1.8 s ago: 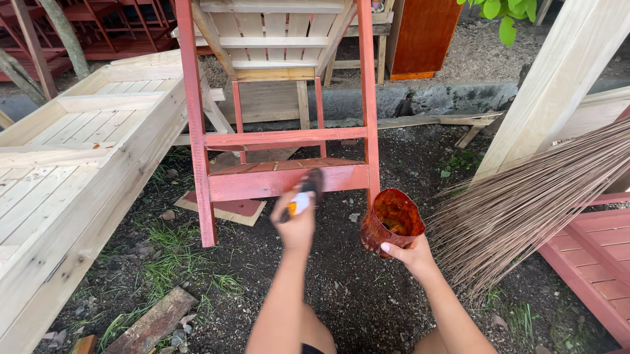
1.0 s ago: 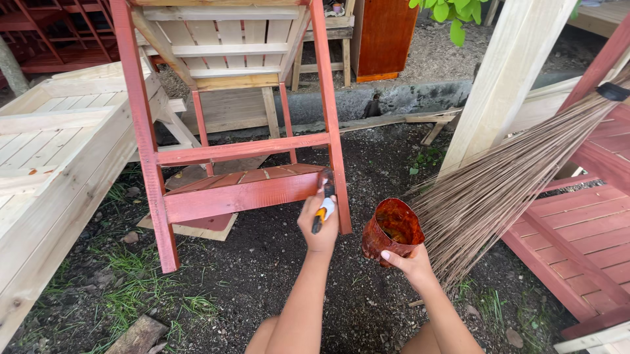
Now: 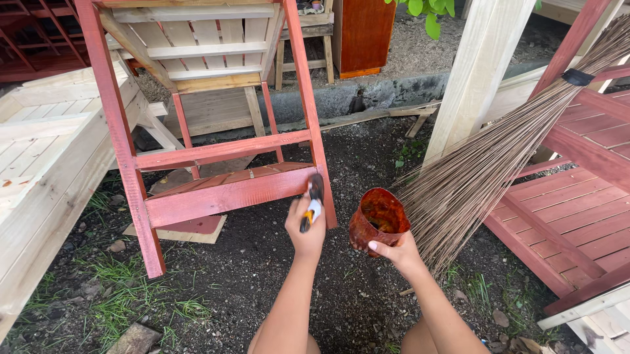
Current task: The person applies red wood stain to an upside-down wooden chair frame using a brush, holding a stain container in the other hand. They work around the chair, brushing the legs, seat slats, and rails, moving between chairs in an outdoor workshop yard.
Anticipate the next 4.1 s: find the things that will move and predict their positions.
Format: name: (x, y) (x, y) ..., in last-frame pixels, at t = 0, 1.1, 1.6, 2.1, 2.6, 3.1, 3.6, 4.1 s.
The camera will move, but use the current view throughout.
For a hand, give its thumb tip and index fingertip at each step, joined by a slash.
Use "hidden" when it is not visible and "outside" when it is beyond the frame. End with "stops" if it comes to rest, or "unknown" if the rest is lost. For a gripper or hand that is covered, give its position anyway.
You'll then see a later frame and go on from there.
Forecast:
paintbrush with black and orange handle: (314, 206) (315, 182) (321, 193) (255, 210) (162, 230) (319, 203) (151, 240) (154, 206)
red-stained cut plastic container: (378, 221) (391, 228) (391, 229) (363, 221) (352, 228) (372, 224) (351, 225) (316, 223)
left hand: (319, 201)/(312, 190) (320, 175)/(313, 167) (327, 193)/(323, 184) (258, 203)/(247, 194) (168, 226)/(150, 212) (322, 204)/(317, 189) (158, 229)/(144, 227) (166, 194)/(146, 192)
right hand: (366, 241)/(376, 209) (378, 245)/(387, 213) (379, 246)/(385, 217) (353, 239)/(360, 207) (341, 247)/(346, 217) (362, 240)/(369, 210) (344, 244)/(348, 214) (308, 249)/(320, 207)

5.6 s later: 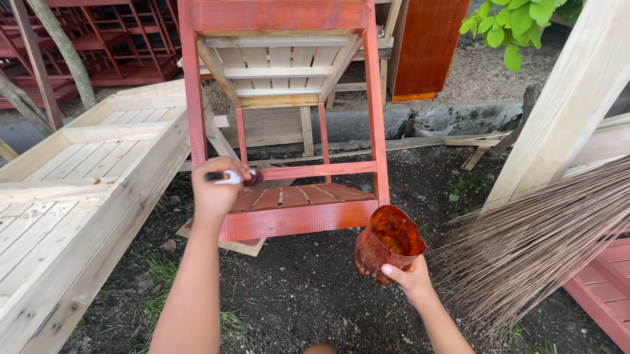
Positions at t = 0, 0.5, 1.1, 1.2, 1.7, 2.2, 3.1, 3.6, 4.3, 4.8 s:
paintbrush with black and orange handle: (233, 178) (311, 163) (282, 167) (289, 164) (371, 151) (373, 193) (423, 261) (346, 196) (235, 197) (290, 189)
red-stained cut plastic container: (390, 243) (411, 248) (414, 243) (416, 242) (427, 249) (398, 250) (419, 247) (401, 249) (394, 245) (390, 237)
left hand: (243, 178)/(242, 176) (313, 161)/(318, 158) (291, 164)/(295, 160) (293, 163)/(295, 159) (370, 140)/(373, 137) (388, 214)/(389, 196) (415, 265)/(425, 258) (364, 199)/(354, 191) (243, 183)/(234, 189) (295, 189)/(287, 173)
right hand: (383, 264)/(390, 230) (403, 270)/(411, 237) (405, 265)/(416, 231) (409, 264)/(419, 229) (418, 269)/(431, 234) (383, 276)/(411, 223) (393, 280)/(419, 230) (390, 270)/(414, 231) (382, 268)/(405, 225) (380, 263)/(399, 221)

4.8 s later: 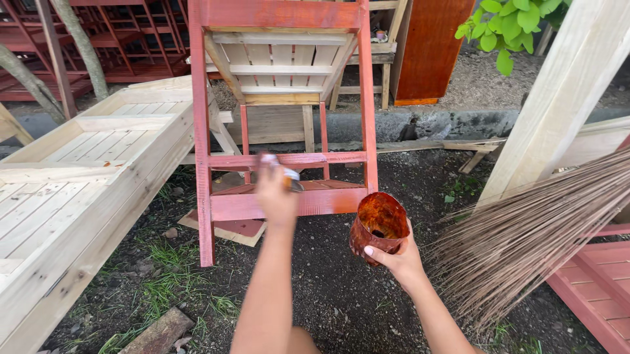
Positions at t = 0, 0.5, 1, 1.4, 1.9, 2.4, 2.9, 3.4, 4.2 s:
paintbrush with black and orange handle: (285, 176) (209, 176) (361, 172) (368, 175) (190, 183) (360, 172) (340, 171) (295, 169) (220, 204)
red-stained cut plastic container: (379, 226) (386, 226) (419, 233) (418, 233) (397, 226) (418, 229) (440, 232) (399, 225) (339, 228)
left hand: (290, 176)/(283, 161) (215, 171)/(206, 159) (369, 171)/(366, 159) (376, 170)/(369, 160) (196, 167)/(187, 170) (366, 169)/(361, 158) (347, 164)/(340, 162) (302, 159)/(293, 166) (219, 207)/(223, 198)
right hand: (368, 249)/(389, 212) (373, 248)/(395, 211) (406, 254)/(430, 219) (404, 254)/(426, 219) (385, 249)/(405, 214) (404, 251)/(426, 217) (425, 253)/(448, 220) (387, 248)/(406, 213) (328, 252)/(341, 218)

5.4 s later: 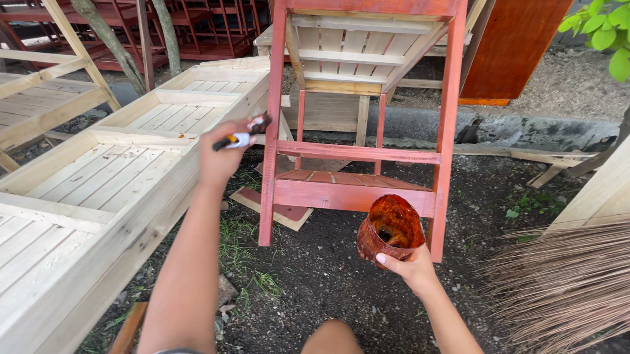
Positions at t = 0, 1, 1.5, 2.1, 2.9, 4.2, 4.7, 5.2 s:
paintbrush with black and orange handle: (241, 137) (248, 220) (238, 274) (256, 169) (287, 25) (439, 261) (397, 165) (393, 169)
red-stained cut plastic container: (391, 231) (349, 236) (346, 238) (369, 242) (432, 242) (523, 299) (514, 281) (506, 274)
left hand: (257, 138)/(251, 127) (259, 223)/(255, 215) (245, 280)/(244, 273) (260, 185)/(264, 172) (306, 21)/(294, 7) (453, 263)/(445, 257) (412, 151)/(399, 156) (401, 149)/(396, 154)
right hand: (379, 255)/(390, 224) (342, 263)/(351, 225) (340, 265)/(349, 230) (358, 269)/(373, 230) (413, 267)/(442, 227) (494, 315)/(524, 287) (490, 296)/(514, 269) (484, 290)/(506, 261)

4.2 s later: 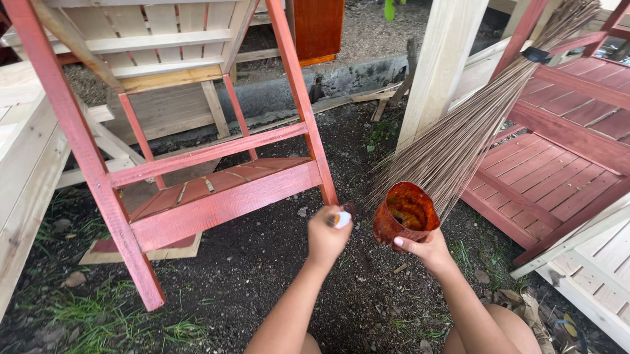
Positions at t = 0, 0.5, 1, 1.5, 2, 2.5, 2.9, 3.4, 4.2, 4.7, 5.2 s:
paintbrush with black and orange handle: (341, 218) (268, 146) (267, 153) (274, 165) (293, 238) (303, 255) (380, 236) (386, 243) (306, 229) (321, 196) (337, 229)
red-stained cut plastic container: (406, 215) (396, 205) (390, 203) (392, 200) (391, 212) (380, 229) (384, 237) (381, 236) (373, 229) (382, 225) (388, 219)
left hand: (351, 214)/(343, 212) (276, 128)/(266, 136) (266, 130)/(263, 136) (274, 148)/(269, 149) (284, 225)/(287, 226) (306, 242)/(297, 241) (377, 243)/(385, 234) (380, 247)/(385, 239) (322, 232)/(313, 221) (320, 204)/(321, 189) (344, 225)/(340, 223)
right hand: (394, 239)/(403, 206) (386, 226)/(392, 195) (380, 224)/(385, 192) (382, 223)/(390, 188) (383, 232)/(393, 201) (371, 253)/(384, 210) (365, 264)/(376, 216) (368, 266)/(377, 219) (365, 252)/(378, 215) (372, 246)/(385, 212) (377, 237)/(391, 204)

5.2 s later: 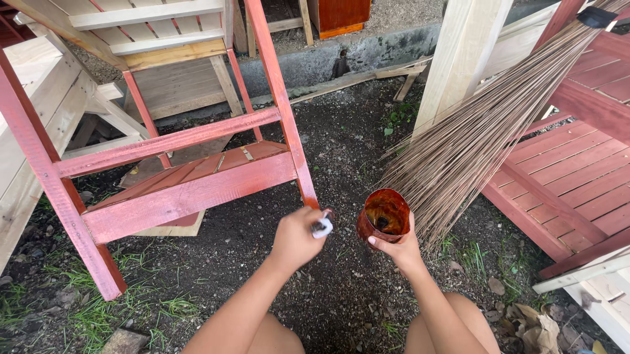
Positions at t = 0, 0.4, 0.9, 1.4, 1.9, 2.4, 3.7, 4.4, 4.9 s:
paintbrush with black and orange handle: (321, 226) (294, 166) (285, 133) (264, 72) outside outside outside outside outside
red-stained cut plastic container: (384, 217) (372, 190) (362, 170) (362, 130) (338, 37) outside outside outside outside
left hand: (328, 223)/(324, 220) (299, 166)/(295, 157) (287, 133)/(289, 121) (266, 70)/(269, 58) outside outside outside outside outside
right hand: (367, 237)/(391, 201) (357, 212)/(379, 175) (350, 195)/(368, 156) (350, 156)/(369, 118) (320, 59)/(349, 34) outside outside outside outside

